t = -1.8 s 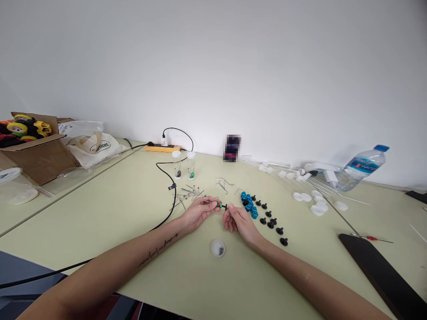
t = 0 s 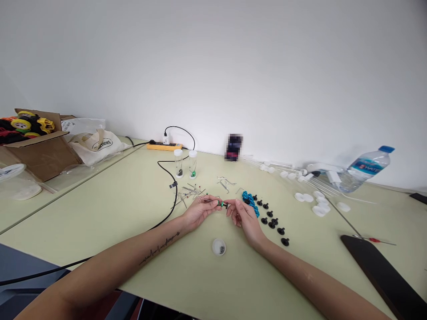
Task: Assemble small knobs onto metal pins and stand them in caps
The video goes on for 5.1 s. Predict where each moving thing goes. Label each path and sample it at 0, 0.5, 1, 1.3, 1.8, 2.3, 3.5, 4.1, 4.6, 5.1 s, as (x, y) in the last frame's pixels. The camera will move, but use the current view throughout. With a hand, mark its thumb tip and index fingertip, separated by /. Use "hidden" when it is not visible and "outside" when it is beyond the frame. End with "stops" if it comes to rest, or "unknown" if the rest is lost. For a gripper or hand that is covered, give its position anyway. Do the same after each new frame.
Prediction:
right hand: (237, 200)/(225, 203) (236, 202)/(224, 211) (236, 204)/(227, 219) (235, 202)/(228, 220) (228, 206)/(227, 215) (229, 205)/(228, 219) (230, 204)/(230, 222) (228, 207)/(230, 216) (227, 209)/(229, 211) (272, 177)/(278, 172)

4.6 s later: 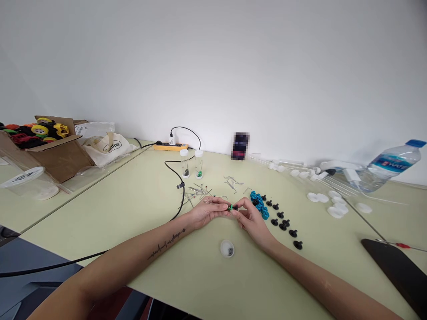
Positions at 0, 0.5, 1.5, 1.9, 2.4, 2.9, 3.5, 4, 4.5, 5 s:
white plastic cap: (313, 197) (313, 197) (313, 197) (313, 197) hidden hidden (268, 184) (217, 185) stops
right hand: (235, 210)/(237, 211) (282, 176)/(288, 171) (211, 158)/(211, 149) (216, 161)/(219, 150) unknown

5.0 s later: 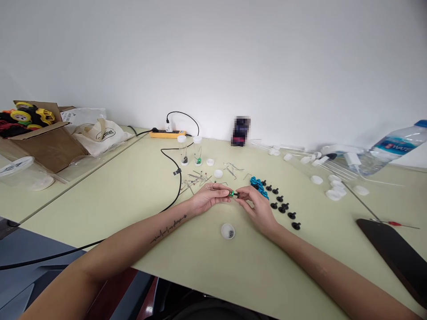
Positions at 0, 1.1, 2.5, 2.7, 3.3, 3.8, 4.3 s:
right hand: (239, 198)/(236, 193) (240, 197)/(239, 206) (238, 199)/(237, 201) (238, 197)/(239, 206) (237, 198)/(238, 202) (237, 199)/(237, 200) (237, 200)/(238, 199)

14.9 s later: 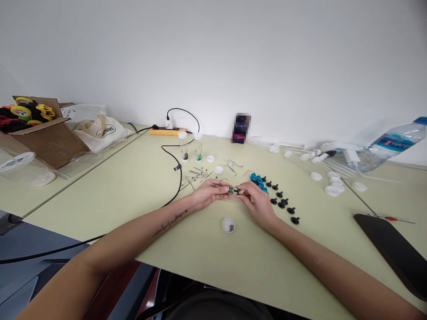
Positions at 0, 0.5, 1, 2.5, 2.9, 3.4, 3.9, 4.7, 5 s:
right hand: (240, 194)/(236, 191) (240, 194)/(236, 192) (239, 195)/(236, 193) (239, 193)/(241, 202) (239, 194)/(236, 193) (239, 194)/(240, 203) (238, 195)/(238, 198) (237, 195)/(237, 195) (237, 195)/(238, 199)

